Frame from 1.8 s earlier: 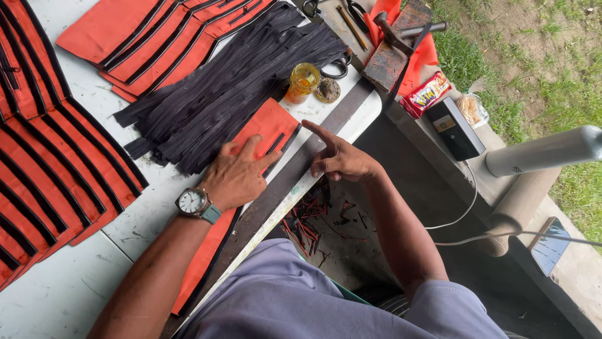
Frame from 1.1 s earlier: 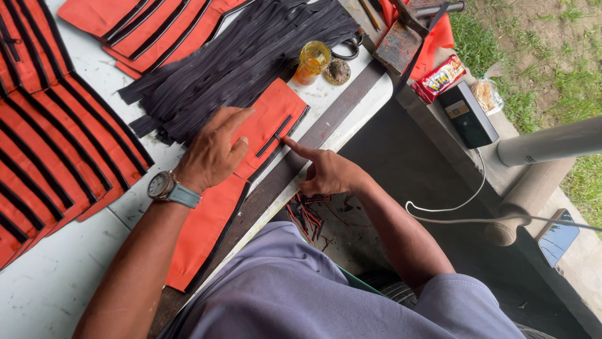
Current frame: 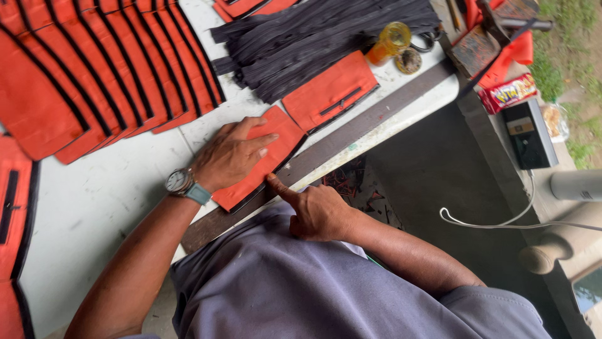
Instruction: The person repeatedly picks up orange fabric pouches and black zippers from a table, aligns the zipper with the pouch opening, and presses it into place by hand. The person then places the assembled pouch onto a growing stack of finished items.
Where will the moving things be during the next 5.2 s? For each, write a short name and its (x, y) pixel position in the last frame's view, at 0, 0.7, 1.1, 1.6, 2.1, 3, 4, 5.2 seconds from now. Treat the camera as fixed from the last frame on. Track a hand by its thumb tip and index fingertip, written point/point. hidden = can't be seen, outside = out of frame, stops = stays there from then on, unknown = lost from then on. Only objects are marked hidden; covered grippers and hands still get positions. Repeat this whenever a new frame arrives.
left hand: (263, 154)/(274, 136) (267, 152)/(278, 136) (265, 151)/(274, 136) (259, 149)/(266, 132) (261, 145)/(268, 131) (264, 155)/(272, 135) (284, 141)/(294, 115) (320, 104)/(320, 87)
right hand: (301, 220)/(271, 171) (257, 221)/(231, 200) (331, 115)/(329, 93) (404, 56)/(399, 45) (268, 230)/(230, 208) (315, 154)/(307, 135) (402, 56)/(400, 44) (381, 113)/(378, 83)

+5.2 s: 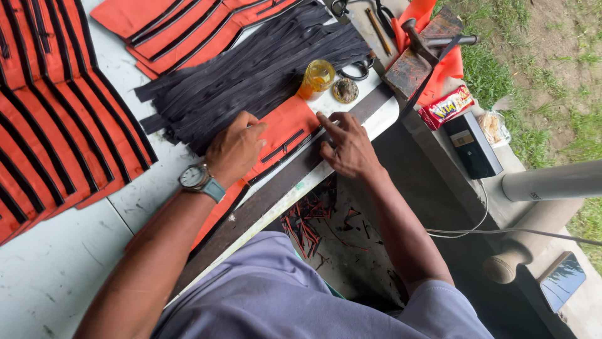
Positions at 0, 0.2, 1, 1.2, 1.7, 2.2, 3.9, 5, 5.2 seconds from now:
orange zippered fabric pouch: (242, 172) (237, 172) (232, 171) (203, 147) outside outside (267, 48) stops
orange zippered fabric pouch: outside outside outside outside hidden hidden hidden (221, 163) (226, 165)
left hand: (264, 145)/(263, 127) (268, 144)/(260, 121) (267, 136)/(259, 121) (225, 97)/(210, 84) outside outside unknown
right hand: (327, 145)/(319, 116) (322, 141)/(315, 121) (338, 123)/(338, 113) (357, 115)/(365, 95) (345, 126)/(354, 108) (334, 130)/(344, 113) (324, 105)/(321, 83) (334, 162)/(331, 118) (334, 162)/(332, 121)

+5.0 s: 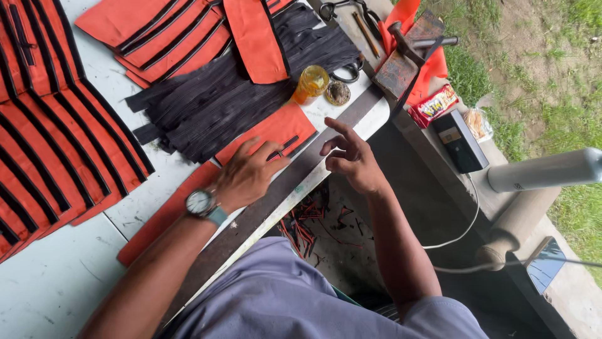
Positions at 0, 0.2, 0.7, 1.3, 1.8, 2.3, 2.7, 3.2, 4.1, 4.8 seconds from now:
orange zippered fabric pouch: (221, 171) (224, 173) (240, 175) (234, 176) (231, 175) (224, 181) (221, 182) (222, 180) (227, 178) (234, 175)
left hand: (272, 164)/(283, 155) (287, 148)/(283, 146) (251, 155)/(256, 135) (218, 205)/(222, 179) (213, 212)/(217, 184) (216, 210)/(220, 183) (220, 209)/(224, 184) (219, 210)/(224, 184) (211, 210)/(222, 181) (207, 209)/(219, 180)
right hand: (331, 164)/(326, 121) (330, 163)/(326, 124) (327, 159)/(317, 124) (299, 206)/(282, 154) (273, 224)/(254, 176) (258, 270)/(225, 221) (218, 285)/(182, 262) (215, 271)/(197, 264) (302, 149)/(279, 130) (343, 138)/(320, 108)

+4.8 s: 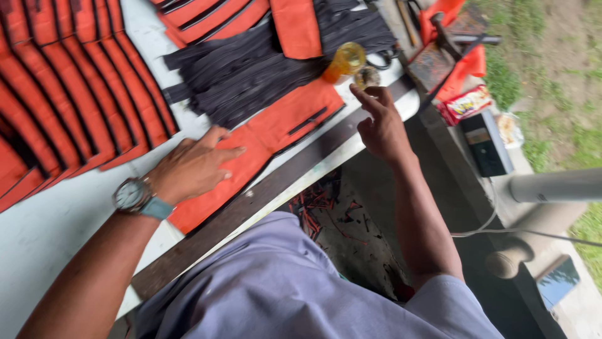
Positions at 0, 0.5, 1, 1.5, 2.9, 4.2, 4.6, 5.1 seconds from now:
orange zippered fabric pouch: (261, 139) (260, 138) (261, 139) (261, 139) (261, 140) outside outside outside
left hand: (226, 176)/(240, 150) (225, 177)/(240, 148) (225, 176)/(239, 148) (225, 176)/(240, 147) (236, 175)/(242, 146) outside outside (264, 5)/outside
right hand: (369, 124)/(349, 90) (362, 114)/(343, 99) (358, 113)/(343, 101) (362, 117)/(346, 101) (216, 243)/(188, 226) (336, 133)/(357, 110) (334, 136)/(354, 111) (335, 133)/(352, 107)

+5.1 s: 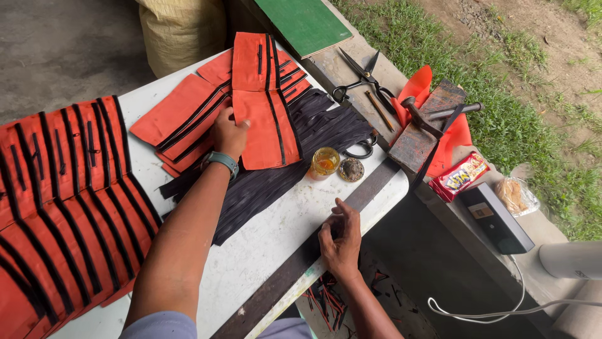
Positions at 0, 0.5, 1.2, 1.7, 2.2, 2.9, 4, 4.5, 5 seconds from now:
orange zippered fabric pouch: (251, 91) (258, 145) stops
orange zippered fabric pouch: outside outside outside outside outside (197, 305) (269, 260) (267, 262) (267, 254)
left hand: (249, 121)/(241, 111) (161, 221)/(151, 202) outside outside outside (243, 257)/(234, 242) (294, 244)/(312, 232) (257, 265)/(264, 243) (250, 275)/(261, 257)
right hand: (327, 225)/(339, 200) (323, 227)/(333, 200) (355, 228)/(391, 206) (356, 217)/(373, 190) (337, 188)/(332, 161) (344, 191)/(336, 166) (346, 278)/(341, 223) (310, 315)/(294, 259) outside/(262, 287)

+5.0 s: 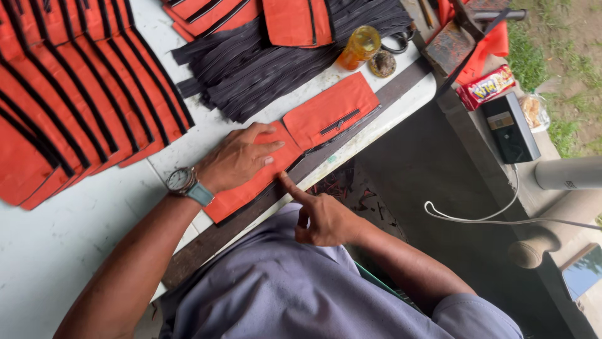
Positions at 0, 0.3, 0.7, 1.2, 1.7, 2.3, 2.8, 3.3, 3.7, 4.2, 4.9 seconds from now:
orange zippered fabric pouch: (293, 136) (294, 134) (295, 133) (293, 134) (292, 136) (291, 136) (290, 138) (289, 137) (289, 140) (286, 136) outside
left hand: (269, 161)/(280, 145) (267, 156)/(282, 144) (272, 156)/(285, 145) (271, 158)/(284, 144) (264, 157)/(287, 138) (268, 161)/(286, 139) (267, 161)/(285, 139) (266, 156)/(282, 138) (314, 123)/(311, 103) (319, 120)/(312, 97) outside
right hand: (304, 230)/(284, 168) (282, 238)/(250, 194) (257, 240)/(229, 214) (258, 231)/(233, 217) (320, 167)/(306, 150) (375, 71)/(375, 52) (358, 98)/(347, 78) (389, 132)/(369, 104) (390, 128)/(372, 101) (395, 121)/(380, 102) (373, 97)/(402, 73)

